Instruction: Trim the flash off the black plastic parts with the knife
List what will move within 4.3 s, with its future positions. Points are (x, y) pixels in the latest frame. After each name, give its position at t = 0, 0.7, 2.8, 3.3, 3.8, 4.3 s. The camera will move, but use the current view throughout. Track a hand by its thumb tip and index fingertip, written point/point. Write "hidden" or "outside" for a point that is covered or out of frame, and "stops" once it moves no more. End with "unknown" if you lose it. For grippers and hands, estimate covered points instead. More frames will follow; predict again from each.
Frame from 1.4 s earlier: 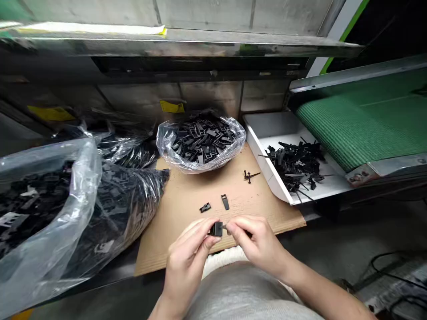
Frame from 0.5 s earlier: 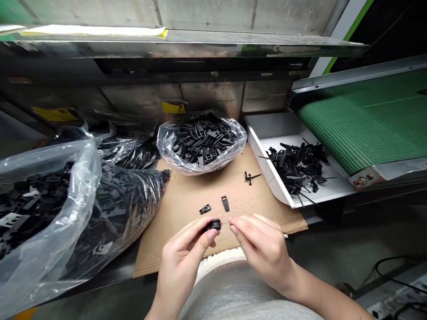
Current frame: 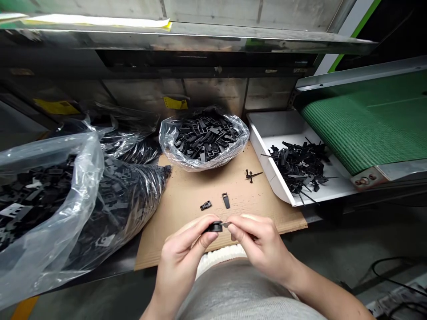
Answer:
utility knife: (235, 228) (240, 225) (278, 227) (269, 220) (247, 220) (234, 215)
black plastic buckle housing: (206, 205) (206, 205) (206, 205) (206, 203) (216, 218) (206, 225)
left hand: (216, 232)/(222, 223) (218, 228)/(218, 212) outside (212, 198)/(209, 195) (218, 223)/(220, 212) (208, 230)/(211, 218)
right hand: (233, 226)/(224, 235) (235, 232)/(225, 238) (273, 230)/(268, 237) (266, 221)/(256, 228) (235, 226)/(225, 221) (233, 215)/(221, 213)

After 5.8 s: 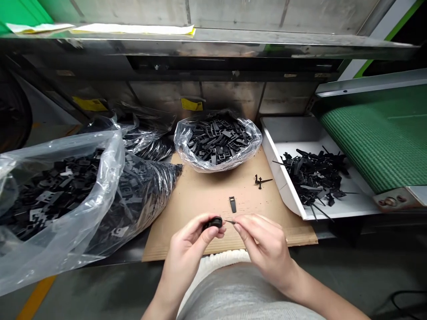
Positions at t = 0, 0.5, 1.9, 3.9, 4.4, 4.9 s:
utility knife: (240, 225) (236, 229) (243, 236) hidden (237, 200) (243, 208)
black plastic buckle housing: (213, 223) (209, 231) (219, 240) hidden hidden hidden
flat black slotted plastic lever: (233, 204) (233, 204) (233, 204) (233, 204) (233, 200) (227, 213)
left hand: (218, 227)/(217, 215) (214, 234)/(215, 224) (211, 242)/(220, 230) unknown
right hand: (240, 227)/(229, 225) (235, 234)/(222, 229) (238, 236)/(241, 257) (282, 191)/(273, 188) (233, 200)/(236, 200) (233, 212)/(232, 202)

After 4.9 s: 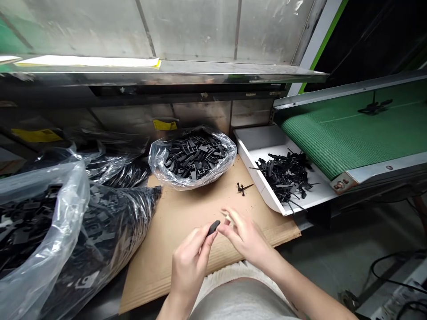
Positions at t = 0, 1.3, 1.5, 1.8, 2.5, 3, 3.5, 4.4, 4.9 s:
utility knife: (228, 219) (240, 232) (244, 234) (243, 239) (270, 248) (267, 243) (265, 242) (247, 237) (243, 233)
flat black slotted plastic lever: (213, 228) (217, 242) (209, 240) (212, 244) (212, 248) (211, 243) (212, 242) (215, 234) (216, 236)
left hand: (213, 237)/(217, 227) (217, 250)/(223, 239) (208, 240)/(210, 234) (202, 239)/(207, 242) (207, 237)/(212, 247) (205, 233)/(210, 243) (206, 232)/(210, 243) (213, 227)/(212, 222) (219, 233)/(222, 231)
right hand: (219, 225)/(218, 216) (224, 237)/(220, 230) (223, 230)/(229, 243) (223, 238)/(227, 248) (242, 253)/(236, 249) (240, 250)/(233, 248) (239, 248)/(231, 247) (225, 237)/(223, 242) (239, 238)/(228, 227)

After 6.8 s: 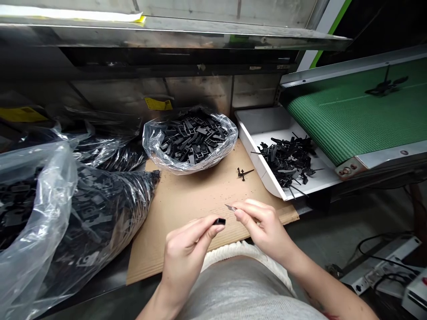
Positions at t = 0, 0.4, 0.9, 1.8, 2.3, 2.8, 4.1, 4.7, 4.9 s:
utility knife: (240, 212) (253, 191) (302, 142) (209, 215) (253, 199) (245, 206) (241, 220) (244, 213) (248, 202)
flat black slotted plastic lever: (219, 222) (204, 190) (190, 142) hidden hidden hidden hidden hidden hidden
black plastic sprue: hidden hidden (291, 144) (250, 172) (231, 185) (242, 177) stops
black plastic buckle housing: hidden hidden hidden hidden (206, 214) (214, 208) (220, 221) (224, 219) (217, 216)
left hand: (220, 226)/(228, 221) (208, 191)/(210, 178) (196, 144)/(197, 140) (203, 218)/(205, 212) (205, 216)/(209, 212) (215, 211)/(216, 204) (218, 226)/(226, 213) (223, 223)/(226, 213) (216, 219)/(222, 212)
right hand: (238, 212)/(228, 212) (242, 188)/(241, 190) (288, 139)/(288, 148) (198, 210)/(199, 209) (242, 183)/(240, 183) (243, 205)/(234, 198) (235, 216)/(238, 235) (229, 215)/(233, 222) (240, 203)/(235, 213)

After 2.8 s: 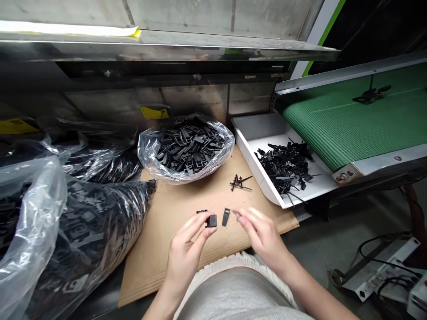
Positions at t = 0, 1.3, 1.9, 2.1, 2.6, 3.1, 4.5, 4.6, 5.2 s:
utility knife: (244, 218) (240, 236) (243, 228) (247, 215) (248, 236) (245, 236) (238, 241) stops
black plastic buckle housing: (211, 221) (219, 237) (223, 235) (215, 232) (213, 233) (212, 234) (213, 238) (214, 238) (217, 240)
left hand: (213, 226)/(214, 217) (216, 243)/(224, 229) (222, 239)/(224, 228) (214, 236)/(220, 226) (212, 239)/(217, 229) (211, 242)/(217, 231) (211, 241)/(221, 234) stops
right hand: (241, 218)/(232, 209) (234, 231)/(238, 252) (228, 230)/(232, 237) (238, 217)/(234, 227) (236, 238)/(229, 234) (233, 238)/(225, 234) (227, 242)/(236, 264) (227, 242)/(235, 263) (228, 251)/(230, 266)

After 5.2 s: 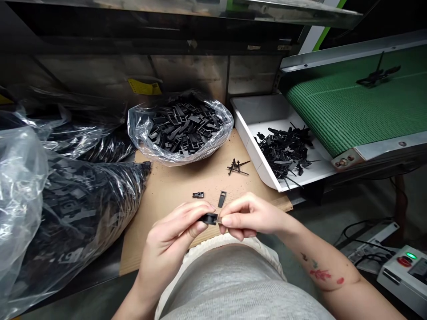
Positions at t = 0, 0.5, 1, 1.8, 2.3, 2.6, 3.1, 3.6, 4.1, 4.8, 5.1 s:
utility knife: (228, 220) (233, 211) (228, 211) (242, 195) (235, 216) (232, 214) (221, 222) (232, 220) (221, 240) (244, 201) (239, 205)
black plastic buckle housing: (209, 219) (208, 204) (209, 205) (206, 209) (211, 217) (208, 218) (195, 218) (198, 224) (199, 217) (207, 216) (205, 214)
left hand: (205, 221)/(216, 213) (210, 212)/(209, 200) (211, 215)/(211, 201) (211, 213)/(213, 203) (202, 220)/(216, 212) (201, 221)/(215, 213) (198, 225)/(202, 213) (193, 228)/(206, 218) (200, 225)/(204, 211) (207, 225)/(213, 214) (207, 225)/(210, 211)
right hand: (220, 228)/(222, 243) (233, 217)/(217, 209) (225, 215)/(220, 230) (235, 197)/(227, 189) (228, 215)/(219, 224) (230, 215)/(221, 226) (222, 225)/(209, 229) (220, 226)/(213, 233) (218, 245)/(209, 260) (226, 216)/(214, 209) (225, 213)/(211, 205)

